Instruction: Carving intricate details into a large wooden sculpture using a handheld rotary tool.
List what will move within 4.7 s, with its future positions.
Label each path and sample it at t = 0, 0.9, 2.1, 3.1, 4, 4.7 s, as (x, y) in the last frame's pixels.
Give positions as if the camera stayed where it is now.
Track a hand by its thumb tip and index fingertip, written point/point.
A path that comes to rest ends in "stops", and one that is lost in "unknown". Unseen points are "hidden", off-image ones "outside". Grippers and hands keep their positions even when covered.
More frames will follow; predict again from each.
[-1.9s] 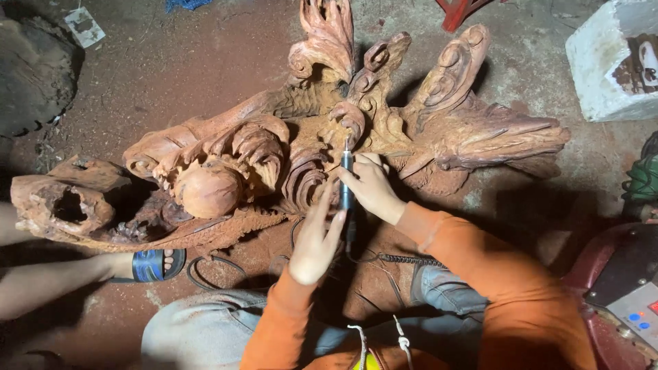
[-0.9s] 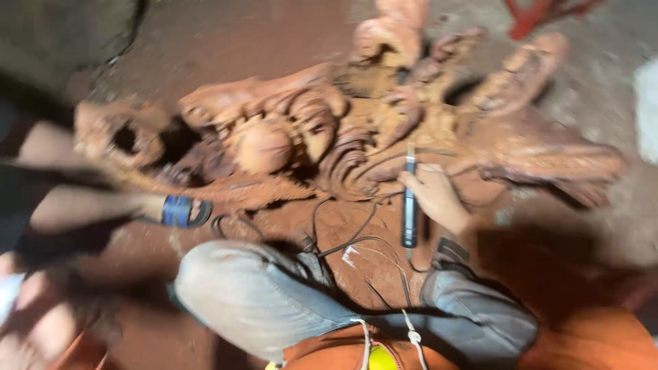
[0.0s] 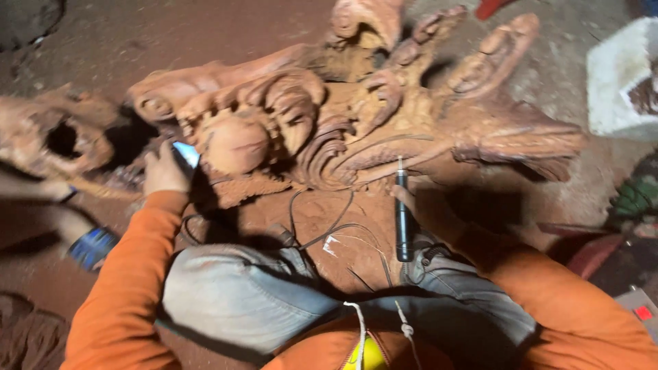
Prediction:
black handheld rotary carving tool: (403, 216) (424, 218) (430, 187) (442, 179) (444, 178) (454, 178)
left hand: (187, 170)/(170, 148) (197, 191)/(170, 193) (431, 190)/(430, 169) (441, 185)/(441, 163) (443, 184)/(442, 163) (452, 187)/(452, 164)
right hand: (393, 190)/(403, 201) (420, 188)/(417, 206) (432, 162)/(428, 182) (446, 156)/(441, 176) (443, 158)/(440, 178) (457, 157)/(450, 178)

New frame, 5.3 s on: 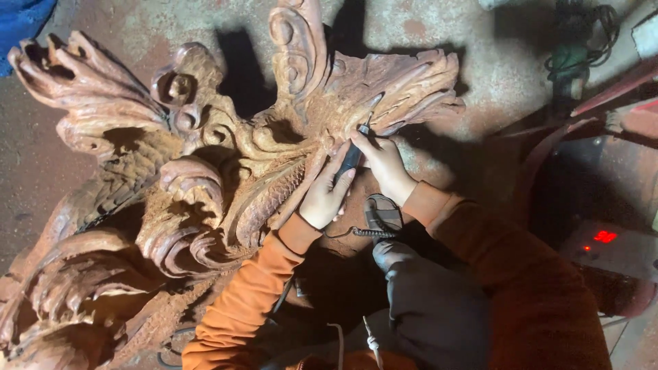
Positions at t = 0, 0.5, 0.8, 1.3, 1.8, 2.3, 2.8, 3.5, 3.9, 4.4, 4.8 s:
black handheld rotary carving tool: (351, 159) (352, 159) (358, 153) (363, 150) (366, 150) (366, 152) (363, 155) (356, 164) stops
left hand: (352, 170)/(350, 141) (354, 168)/(352, 137) (358, 166)/(353, 132) (367, 161)/(360, 128) (369, 161)/(362, 127) (370, 163)/(361, 128) (367, 167)/(358, 134) (361, 176)/(350, 143) stops
right hand: (347, 130)/(346, 139) (347, 128)/(344, 134) (359, 122)/(352, 129) (369, 116)/(362, 121) (366, 117)/(361, 121) (367, 116)/(363, 123) (362, 119)/(360, 128) (353, 131)/(351, 137) (353, 129)/(349, 135) stops

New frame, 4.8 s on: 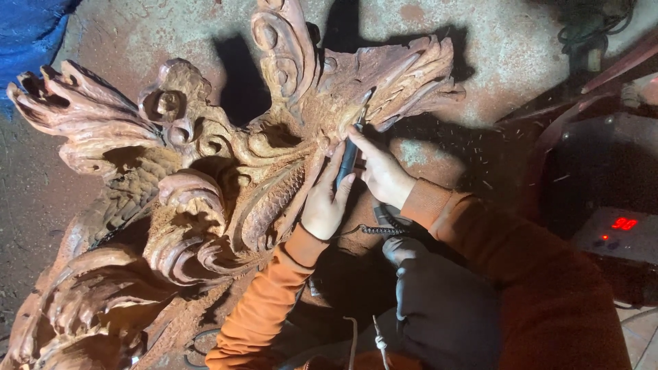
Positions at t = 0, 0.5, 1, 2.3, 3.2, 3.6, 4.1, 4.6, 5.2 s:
black handheld rotary carving tool: (349, 160) (349, 171) (365, 177) (362, 182) (343, 180) (360, 179) (359, 181) (357, 185) (360, 207)
left hand: (352, 174)/(341, 140) (354, 186)/(338, 156) (368, 185)/(346, 157) (369, 184)/(346, 154) (343, 198)/(335, 170) (352, 198)/(344, 170) (352, 203)/(345, 176) (353, 206)/(343, 181) (368, 218)/(351, 196)
right hand: (344, 124)/(345, 130) (334, 143)/(338, 157) (344, 144)/(360, 163) (341, 147)/(356, 167) (337, 156)/(341, 165) (356, 149)/(352, 159) (353, 150)/(352, 160) (350, 156)/(351, 167) (337, 181)/(354, 189)

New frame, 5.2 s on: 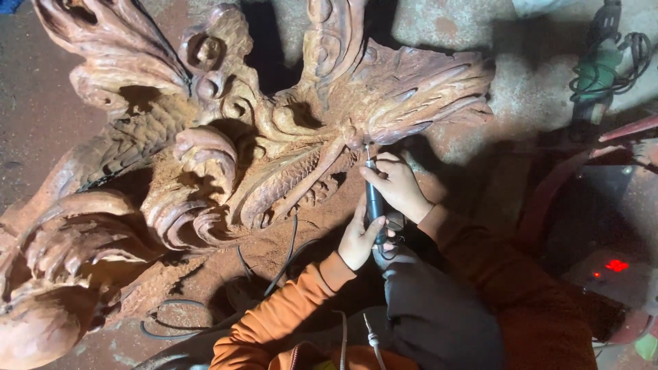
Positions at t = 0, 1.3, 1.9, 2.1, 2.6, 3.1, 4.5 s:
black handheld rotary carving tool: (375, 201) (379, 193) (385, 190) (384, 185) (385, 184) (386, 183) (370, 178)
left hand: (380, 214)/(364, 189) (395, 205)/(372, 182) (398, 198)/(379, 178) (399, 194)/(384, 176) (402, 191)/(387, 174) (399, 186)/(380, 167) (383, 189)/(374, 175)
right hand: (360, 170)/(374, 182) (355, 153)/(362, 164) (360, 148)/(365, 167) (365, 141)/(366, 161) (361, 137)/(366, 160) (363, 135)/(367, 158) (360, 135)/(361, 151)

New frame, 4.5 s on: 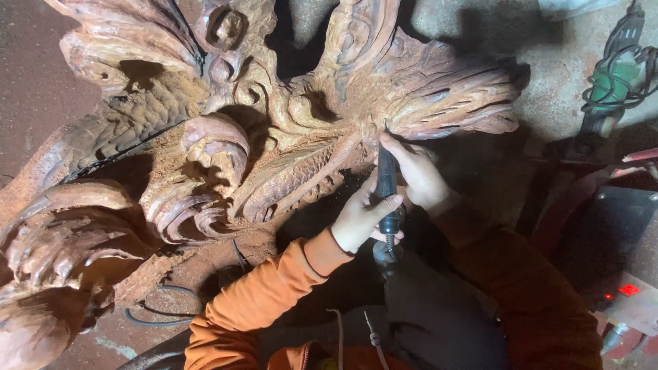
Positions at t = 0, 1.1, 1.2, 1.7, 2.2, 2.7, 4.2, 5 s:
black handheld rotary carving tool: (388, 182) (397, 186) (397, 185) (398, 179) (397, 175) (398, 173) (399, 180) (361, 237)
left hand: (404, 197)/(391, 178) (411, 198)/(389, 176) (414, 197)/(389, 175) (414, 191)/(392, 170) (417, 186)/(394, 163) (416, 184)/(395, 170) (418, 197)/(396, 176) (360, 241)/(367, 243)
right hand: (380, 135)/(377, 151) (378, 135)/(378, 163) (380, 135)/(380, 163) (378, 127)/(373, 158) (380, 127)/(374, 158) (375, 120)/(372, 156) (387, 138)/(385, 173) (352, 211)/(357, 219)

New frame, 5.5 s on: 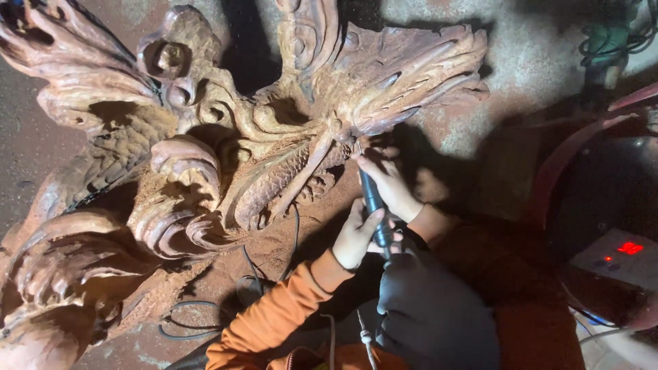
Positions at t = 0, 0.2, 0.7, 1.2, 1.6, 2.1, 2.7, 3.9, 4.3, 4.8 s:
black handheld rotary carving tool: (373, 200) (381, 193) (381, 189) (377, 190) (372, 191) (369, 189) (369, 190) (367, 200) (367, 210) (379, 185)
left hand: (381, 209)/(380, 203) (394, 200)/(389, 198) (394, 192)/(391, 193) (388, 194)/(384, 193) (379, 199)/(375, 194) stops
right hand: (358, 159)/(354, 164) (359, 151)/(357, 152) (357, 149)/(354, 148) (355, 148)/(353, 151) (351, 151)/(350, 168) (352, 150)/(351, 172) (350, 150)/(352, 170) (354, 165)/(340, 172) (348, 172)/(342, 183) (372, 149)/(374, 163)

